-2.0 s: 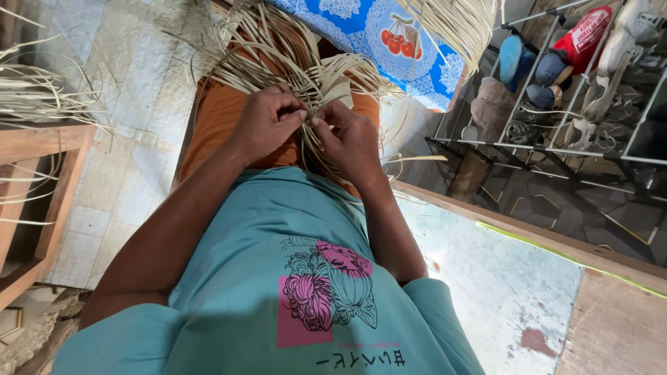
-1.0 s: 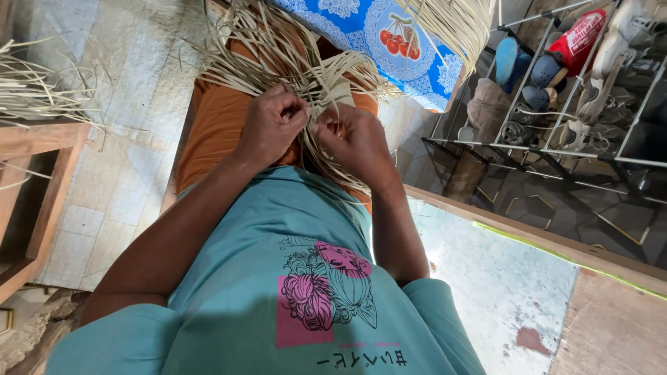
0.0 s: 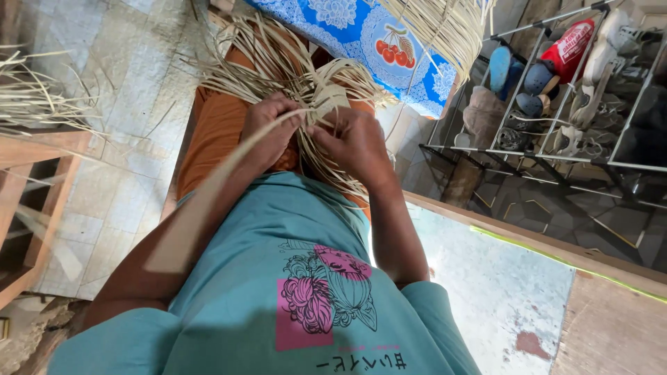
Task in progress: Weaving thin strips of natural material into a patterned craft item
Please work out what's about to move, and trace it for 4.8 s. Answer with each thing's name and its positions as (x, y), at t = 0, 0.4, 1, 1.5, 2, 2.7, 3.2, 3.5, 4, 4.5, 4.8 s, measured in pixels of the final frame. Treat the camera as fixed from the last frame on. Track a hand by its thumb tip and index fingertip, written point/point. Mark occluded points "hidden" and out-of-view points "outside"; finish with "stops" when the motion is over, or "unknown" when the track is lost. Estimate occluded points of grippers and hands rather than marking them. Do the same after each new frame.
left hand: (300, 113)/(303, 117) (305, 108)/(307, 115) (311, 114)/(306, 123) (303, 111)/(304, 111) (303, 110)/(297, 125) (302, 106)/(302, 113) (317, 108)/(303, 99) (316, 104)/(314, 100) (208, 15)/(211, 8) (309, 104)/(296, 113) (310, 99)/(296, 100)
right hand: (308, 133)/(319, 139) (330, 118)/(340, 137) (314, 103)/(323, 118) (322, 114)/(324, 111) (313, 92)/(313, 92) (312, 131)/(323, 139) (465, 111)/(483, 109) (318, 153)/(340, 140) (329, 166)/(331, 176) (319, 165)/(328, 171) (326, 103)/(324, 103)

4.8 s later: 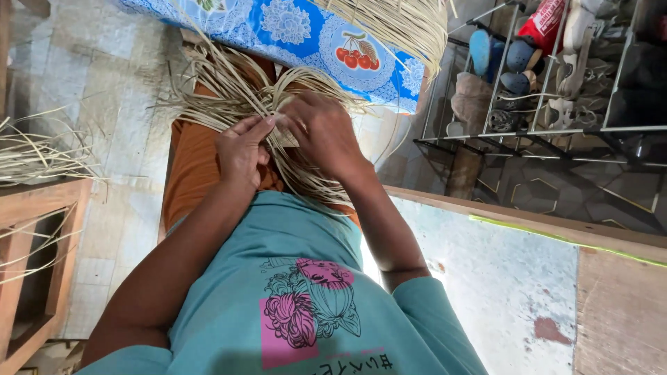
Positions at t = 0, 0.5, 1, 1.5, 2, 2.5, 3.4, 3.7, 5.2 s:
partly woven straw craft with loose strips: (281, 125) (280, 126) (280, 124) (291, 121) (281, 125) (284, 126) (289, 135) (287, 136) (279, 144)
left hand: (273, 117)/(263, 120) (275, 118)/(265, 116) (278, 117)/(283, 127) (287, 120)/(282, 135) (275, 119)/(276, 135) (237, 154)/(241, 171) (264, 137)/(262, 136) (262, 138)/(260, 141) (271, 154)/(271, 151)
right hand: (281, 119)/(281, 119) (281, 118)/(268, 108) (256, 112)/(268, 119) (163, 197)/(156, 209) (265, 119)/(272, 118) (293, 115)/(302, 109) (298, 147)/(308, 112) (294, 148)/(305, 112) (260, 169)/(265, 172)

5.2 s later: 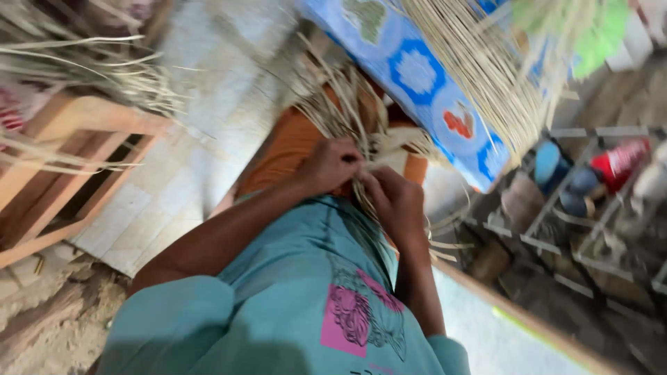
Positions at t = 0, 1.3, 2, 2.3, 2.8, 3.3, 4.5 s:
partly woven straw craft with loose strips: (379, 158) (384, 150) (385, 149) (384, 149) (383, 148) (378, 154) (389, 138)
left hand: (361, 163)/(362, 161) (368, 151)/(366, 159) (369, 150)/(368, 156) (369, 151)/(369, 157) (368, 151)/(367, 157) (370, 146)/(370, 153) (370, 143)/(371, 148)
right hand: (363, 175)/(364, 178) (377, 175)/(376, 183) (376, 165)/(373, 169) (375, 168)/(375, 173) (373, 170)/(370, 173) (386, 137)/(382, 134) (399, 158)/(407, 160)

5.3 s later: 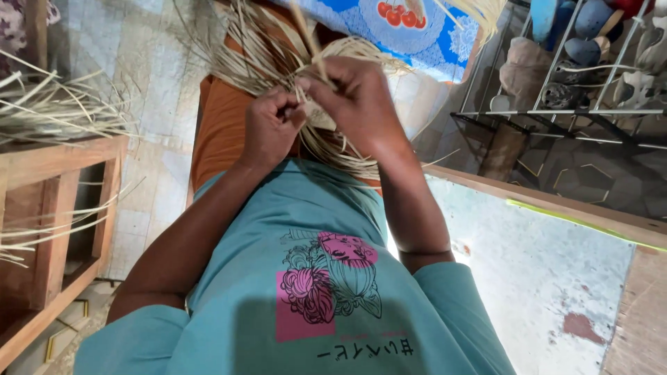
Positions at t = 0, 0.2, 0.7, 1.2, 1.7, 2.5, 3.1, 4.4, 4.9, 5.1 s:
partly woven straw craft with loose strips: (317, 102) (312, 102) (312, 104) (311, 102) (315, 92) (325, 89) (317, 95) (318, 92) (324, 92) (327, 92)
left hand: (303, 105)/(299, 115) (300, 101)/(295, 117) (301, 102)/(302, 115) (302, 101)/(291, 115) (303, 99)/(298, 110) (308, 86)/(307, 90) outside (306, 97)/(301, 104) (313, 93)/(301, 84) (320, 88)/(308, 84)
right hand: (300, 81)/(299, 91) (308, 96)/(309, 90) (305, 91)/(309, 94) (308, 86)/(308, 84) (305, 120)/(318, 105) (325, 125)/(336, 129) (308, 138)/(322, 150) (319, 114)/(321, 63) (316, 108)/(338, 72) (317, 110)/(345, 82)

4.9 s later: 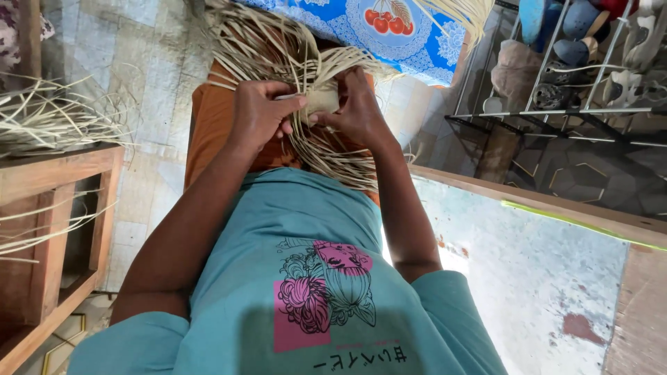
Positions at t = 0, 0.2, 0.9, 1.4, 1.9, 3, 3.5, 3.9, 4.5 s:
partly woven straw craft with loose strips: (316, 98) (318, 98) (315, 102) (315, 95) (307, 96) (314, 96) (306, 89) (306, 95) (296, 91)
left hand: (305, 99)/(293, 90) (311, 94)/(300, 90) (310, 88)/(303, 82) (309, 78)/(306, 71) (309, 62)/(309, 86) (301, 88)/(303, 95) (268, 93)/(263, 92) (287, 99)/(285, 103) (275, 103)/(279, 99)
right hand: (307, 114)/(329, 78) (309, 116)/(336, 88) (319, 89)/(305, 75) (313, 74)/(317, 83) (277, 79)/(283, 83) (312, 89)/(318, 103) (293, 111)/(305, 127) (291, 117)/(297, 133) (288, 101)/(294, 103)

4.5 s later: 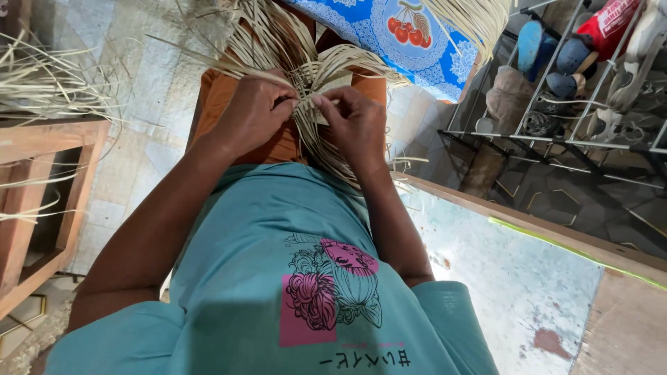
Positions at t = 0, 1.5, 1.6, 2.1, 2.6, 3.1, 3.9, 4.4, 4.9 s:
partly woven straw craft with loose strips: (320, 90) (329, 100) (329, 101) (328, 105) (326, 107) (331, 96) (337, 103) (331, 106) (327, 104)
left hand: (296, 99)/(299, 96) (308, 102)/(310, 111) (310, 103)/(311, 112) (313, 106)/(316, 112) (311, 109)/(311, 110) (311, 102)/(311, 111) (318, 107)/(314, 115) (312, 107)/(310, 115) (316, 101)/(312, 107)
right hand: (313, 99)/(317, 101) (321, 139)/(320, 132) (322, 133)/(320, 132) (321, 116)/(329, 126) (315, 92)/(322, 91) (316, 139)/(326, 134) (323, 125)/(329, 129) (335, 96)/(340, 94) (327, 92)/(333, 96)

